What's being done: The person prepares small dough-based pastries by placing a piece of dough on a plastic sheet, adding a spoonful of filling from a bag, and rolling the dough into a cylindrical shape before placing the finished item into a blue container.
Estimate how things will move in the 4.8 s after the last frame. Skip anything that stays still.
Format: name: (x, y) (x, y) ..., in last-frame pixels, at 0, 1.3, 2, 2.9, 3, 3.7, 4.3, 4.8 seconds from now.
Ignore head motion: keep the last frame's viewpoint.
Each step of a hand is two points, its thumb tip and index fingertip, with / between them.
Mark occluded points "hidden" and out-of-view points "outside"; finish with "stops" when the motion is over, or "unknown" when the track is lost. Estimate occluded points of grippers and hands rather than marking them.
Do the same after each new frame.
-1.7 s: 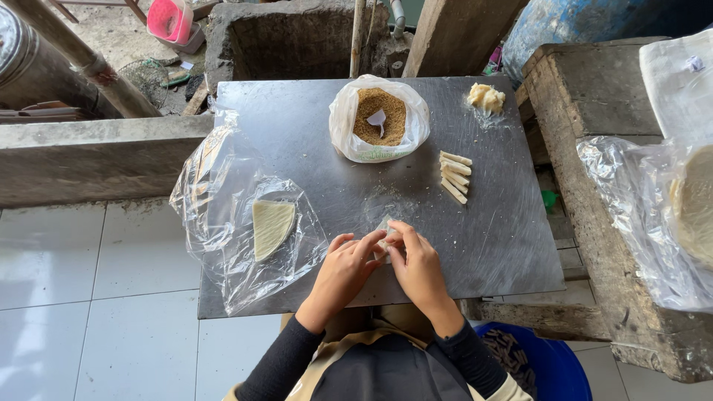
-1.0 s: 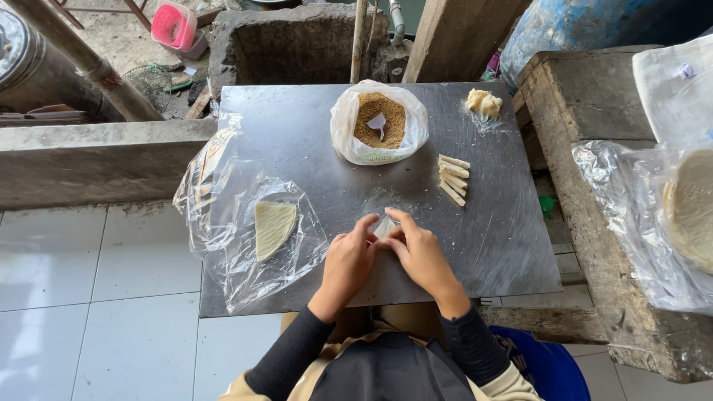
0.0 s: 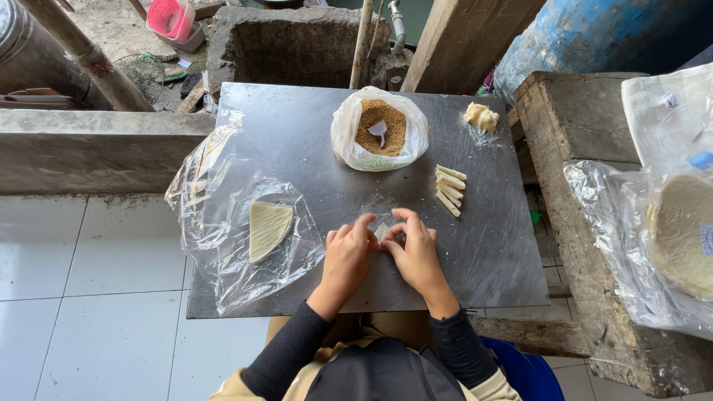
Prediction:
thin dough wrapper: (382, 235) (378, 231) (434, 195) (443, 203) stops
thin dough wrapper: (269, 227) (269, 227) (269, 227) (269, 217) (268, 217) (266, 218) (378, 241) (372, 244)
left hand: (372, 241)/(371, 215) (374, 218)/(358, 189) (291, 216)/(262, 191) (281, 236)/(268, 214) (276, 230)/(266, 212) (261, 216)/(241, 199) (371, 254)/(369, 230) (359, 248)/(357, 229)
right hand: (383, 240)/(394, 212) (376, 214)/(389, 190) (433, 195)/(442, 177) (456, 207)/(465, 194) (456, 208)/(463, 194) (449, 212)/(457, 199) (406, 242)/(384, 221) (397, 243)/(376, 219)

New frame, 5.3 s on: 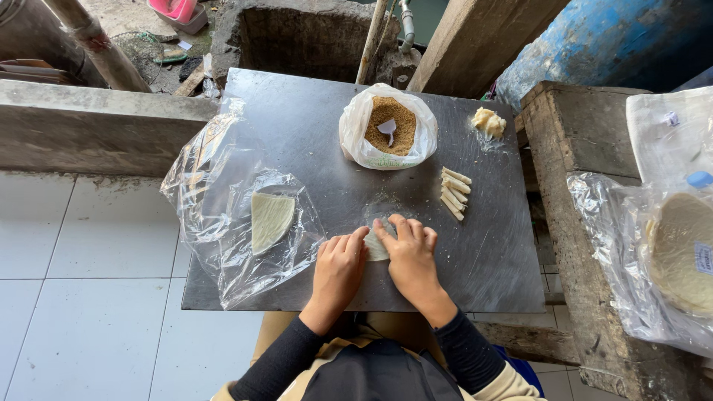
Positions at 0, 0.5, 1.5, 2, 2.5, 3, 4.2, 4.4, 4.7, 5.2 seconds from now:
small white scoop: (388, 129) (388, 129) (378, 129) (399, 132) (381, 238) (394, 231) (390, 141) stops
left hand: (365, 246)/(365, 228) (364, 248)/(361, 228) (358, 249)/(356, 227) (360, 251)/(349, 224) (358, 251)/(349, 224) (358, 242)/(350, 218) (375, 248)/(371, 218) (376, 248)/(373, 218) (376, 248)/(373, 219) (373, 256)/(379, 232)
right hand: (395, 242)/(377, 222) (407, 153)/(415, 136) (383, 126)/(379, 122) (411, 129)/(406, 122) (390, 239)/(382, 233) (401, 243)/(392, 228) (405, 251)/(409, 243) (405, 246)/(408, 243) (390, 246)/(389, 239) (388, 249)/(382, 242)

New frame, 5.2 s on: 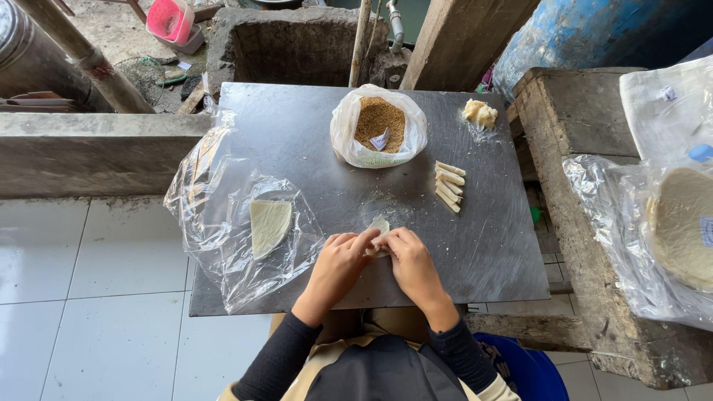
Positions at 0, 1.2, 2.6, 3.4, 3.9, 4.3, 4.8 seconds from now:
thin dough wrapper: (379, 237) (376, 229) (379, 230) (390, 204) (437, 184) stops
thin dough wrapper: (269, 224) (269, 224) (269, 224) (269, 224) (267, 213) (366, 214) (383, 242)
left hand: (370, 255)/(375, 230) (368, 236)/(368, 217) (371, 235)/(362, 216) (302, 213)/(288, 192) (273, 228)/(267, 212) (366, 239)/(371, 220) (366, 254)/(361, 234)
right hand: (385, 247)/(378, 239) (381, 241)/(385, 237) (385, 234)/(388, 230) (397, 207)/(399, 203) (487, 167)/(480, 154) (491, 142)/(478, 128) (411, 231)/(390, 222)

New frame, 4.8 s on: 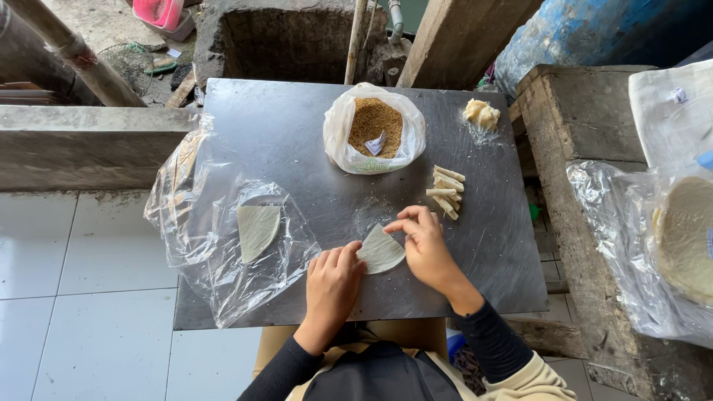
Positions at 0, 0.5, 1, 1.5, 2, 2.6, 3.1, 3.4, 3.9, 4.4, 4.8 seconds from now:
small white scoop: (375, 145) (375, 145) (375, 145) (381, 121) (396, 112) (401, 108) (394, 122) (385, 126) (401, 159) (373, 260) (386, 254)
left hand: (362, 263)/(357, 242) (360, 264)/(356, 246) (361, 266)/(351, 244) (363, 267)/(356, 246) (364, 266)/(356, 246) (363, 267)/(352, 244) (363, 265)/(352, 239) (364, 265)/(352, 237) (355, 266)/(340, 238) (357, 267)/(345, 238) (367, 259)/(364, 234)
right hand: (409, 238)/(387, 229) (396, 240)/(383, 224) (420, 194)/(401, 187) (389, 131)/(393, 122) (397, 118)/(398, 108) (407, 108)/(404, 105) (400, 116)/(399, 115) (390, 123)/(390, 121) (410, 159)/(410, 156) (385, 255)/(379, 254) (398, 256)/(395, 252)

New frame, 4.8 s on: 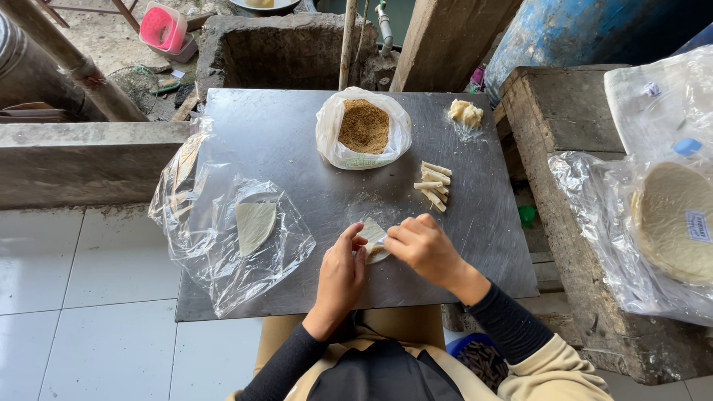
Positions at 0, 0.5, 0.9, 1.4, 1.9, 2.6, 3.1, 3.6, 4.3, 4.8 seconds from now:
small white scoop: (379, 243) (373, 118) (372, 133) stops
right hand: (391, 245)/(388, 242) (386, 125)/(388, 120) (394, 209)/(401, 206) (391, 247)/(396, 245) (375, 257)/(373, 250) (377, 256)/(375, 249) (371, 243)/(379, 236) (374, 242)/(381, 237) (377, 248)/(383, 243) (380, 246)/(382, 242)

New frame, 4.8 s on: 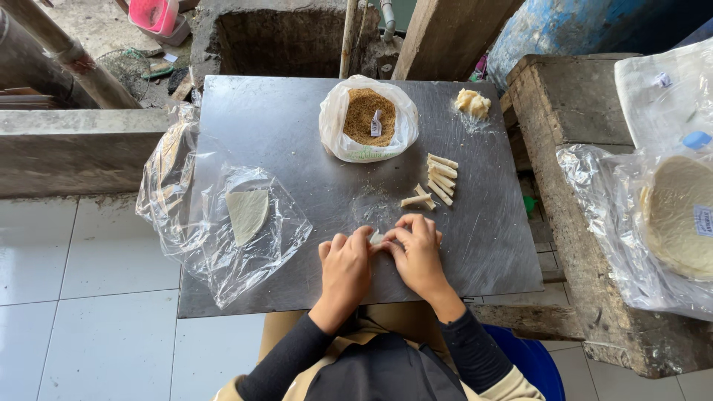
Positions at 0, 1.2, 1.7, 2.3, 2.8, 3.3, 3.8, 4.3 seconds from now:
thin dough wrapper: (377, 239) (425, 187) stops
thin dough wrapper: (247, 214) (248, 208) (256, 198) (375, 231) (375, 241) (370, 241) stops
left hand: (372, 245)/(369, 229) (260, 216)/(248, 204) (258, 214)/(244, 202) (369, 251)/(378, 238) (359, 254)/(356, 235) stops
right hand: (383, 242)/(385, 238) (443, 182)/(444, 173) (486, 138)/(481, 124) (487, 137)/(468, 123) (402, 232)/(382, 226) (400, 235)/(384, 218) stops

